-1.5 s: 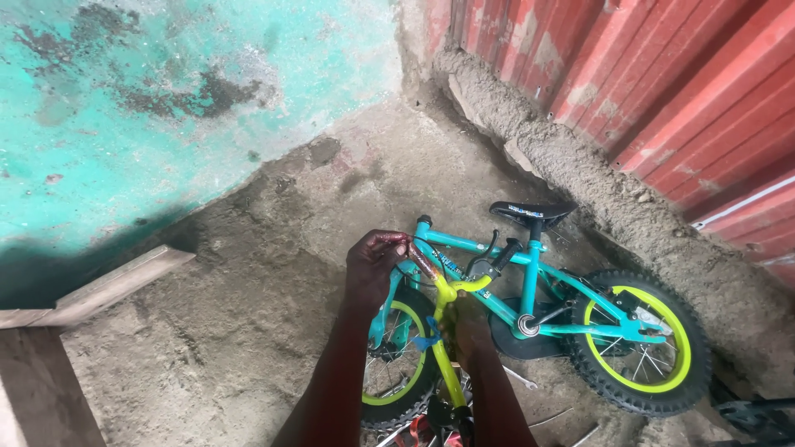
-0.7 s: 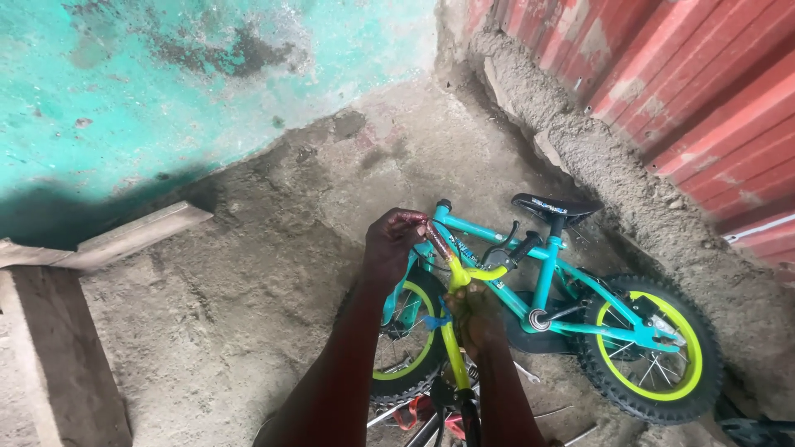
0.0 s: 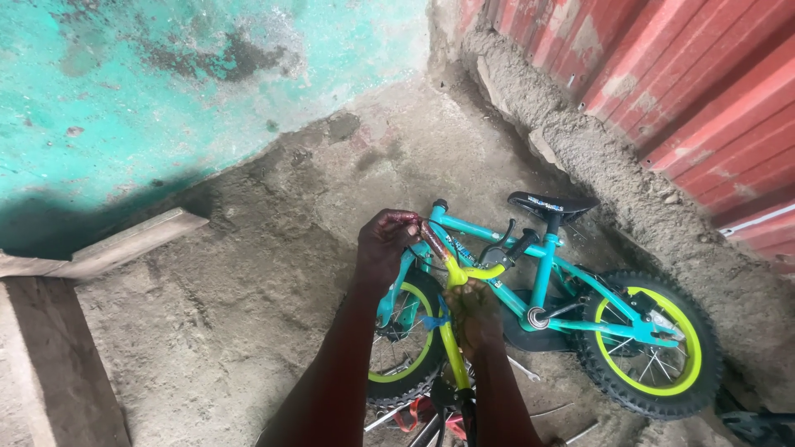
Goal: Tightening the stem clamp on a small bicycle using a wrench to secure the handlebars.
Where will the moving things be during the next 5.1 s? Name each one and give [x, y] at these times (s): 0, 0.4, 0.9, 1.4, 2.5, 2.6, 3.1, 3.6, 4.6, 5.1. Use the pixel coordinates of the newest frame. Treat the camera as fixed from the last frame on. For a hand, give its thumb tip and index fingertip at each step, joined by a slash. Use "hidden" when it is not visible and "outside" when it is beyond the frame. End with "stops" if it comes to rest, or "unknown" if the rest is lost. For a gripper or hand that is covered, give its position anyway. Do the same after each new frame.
right hand: [469, 288]/[467, 284] [474, 280]/[462, 291] [474, 276]/[468, 290] [468, 286]/[463, 288] [467, 286]/[467, 286] [470, 286]/[468, 290] [477, 273]/[464, 294] [471, 289]/[469, 290] stops

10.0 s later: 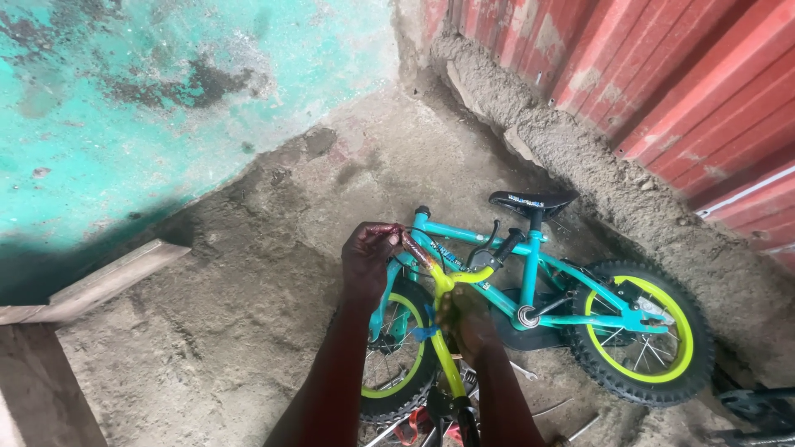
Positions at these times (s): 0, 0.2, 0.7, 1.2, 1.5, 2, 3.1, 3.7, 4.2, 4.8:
neon yellow handlebar with stem: [442, 283] [443, 282] [444, 282] [445, 282] [443, 280] [442, 279] [444, 280] [449, 283] [448, 286] [456, 294]
left hand: [395, 236]/[392, 228] [396, 236]/[392, 228] [399, 237]/[395, 228] [401, 237]/[396, 227] [400, 239]/[394, 230] [397, 239]/[389, 231] [407, 262]/[395, 236] [364, 253]/[350, 257] [387, 252]/[375, 258] [380, 272]/[384, 268]
right hand: [457, 289]/[450, 299] [461, 286]/[452, 302] [464, 284]/[451, 303] [464, 284]/[454, 305] [459, 280]/[451, 295] [430, 286]/[445, 276] [437, 283]/[448, 278] [481, 270]/[473, 280] [487, 264]/[500, 271] [513, 237]/[504, 247]

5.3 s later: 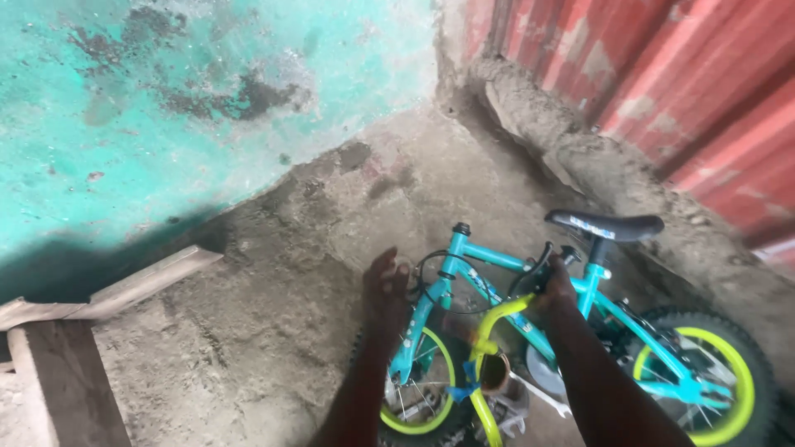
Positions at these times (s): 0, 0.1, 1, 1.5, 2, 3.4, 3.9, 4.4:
small teal bicycle: [565, 317] [570, 327] outside outside outside outside outside outside
neon yellow handlebar with stem: [482, 348] [486, 380] outside outside outside outside outside outside
left hand: [408, 270]/[396, 255] [423, 264]/[412, 242] [465, 443]/[464, 414] [478, 418]/[462, 391] [476, 396]/[457, 374] [456, 380]/[482, 380] [469, 353]/[500, 332] [431, 400]/[463, 353]
right hand: [553, 254]/[548, 261] [555, 257]/[554, 267] [605, 386]/[598, 392] [602, 393]/[596, 398] [592, 397]/[583, 403] [582, 385]/[576, 391] [575, 387]/[572, 394] [575, 382]/[572, 386]

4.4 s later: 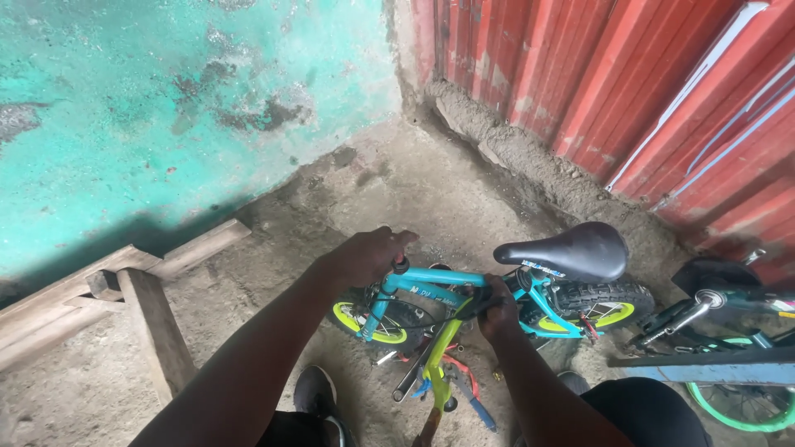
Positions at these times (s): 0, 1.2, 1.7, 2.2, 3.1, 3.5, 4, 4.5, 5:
small teal bicycle: [478, 292] [475, 291] [477, 286] [473, 289] [475, 289] [474, 289] [470, 294] [460, 283] [475, 292]
neon yellow handlebar with stem: [432, 369] [430, 372] [431, 368] [420, 372] [438, 369] [458, 380] [476, 352] [448, 282] [460, 228]
left hand: [389, 269]/[407, 240] [390, 286]/[392, 263] [402, 292]/[392, 251] [397, 297]/[390, 251] [401, 294]/[395, 253] [411, 280]/[394, 251] [380, 250]/[399, 267] [392, 248]/[402, 255] [401, 260]/[405, 260]
right hand: [488, 275]/[488, 280] [482, 276]/[479, 281] [496, 298]/[477, 278] [499, 288]/[458, 285] [427, 363]/[427, 369] [435, 373]/[435, 379] [448, 338]/[451, 352] [441, 254]/[424, 251] [425, 199]/[450, 218]

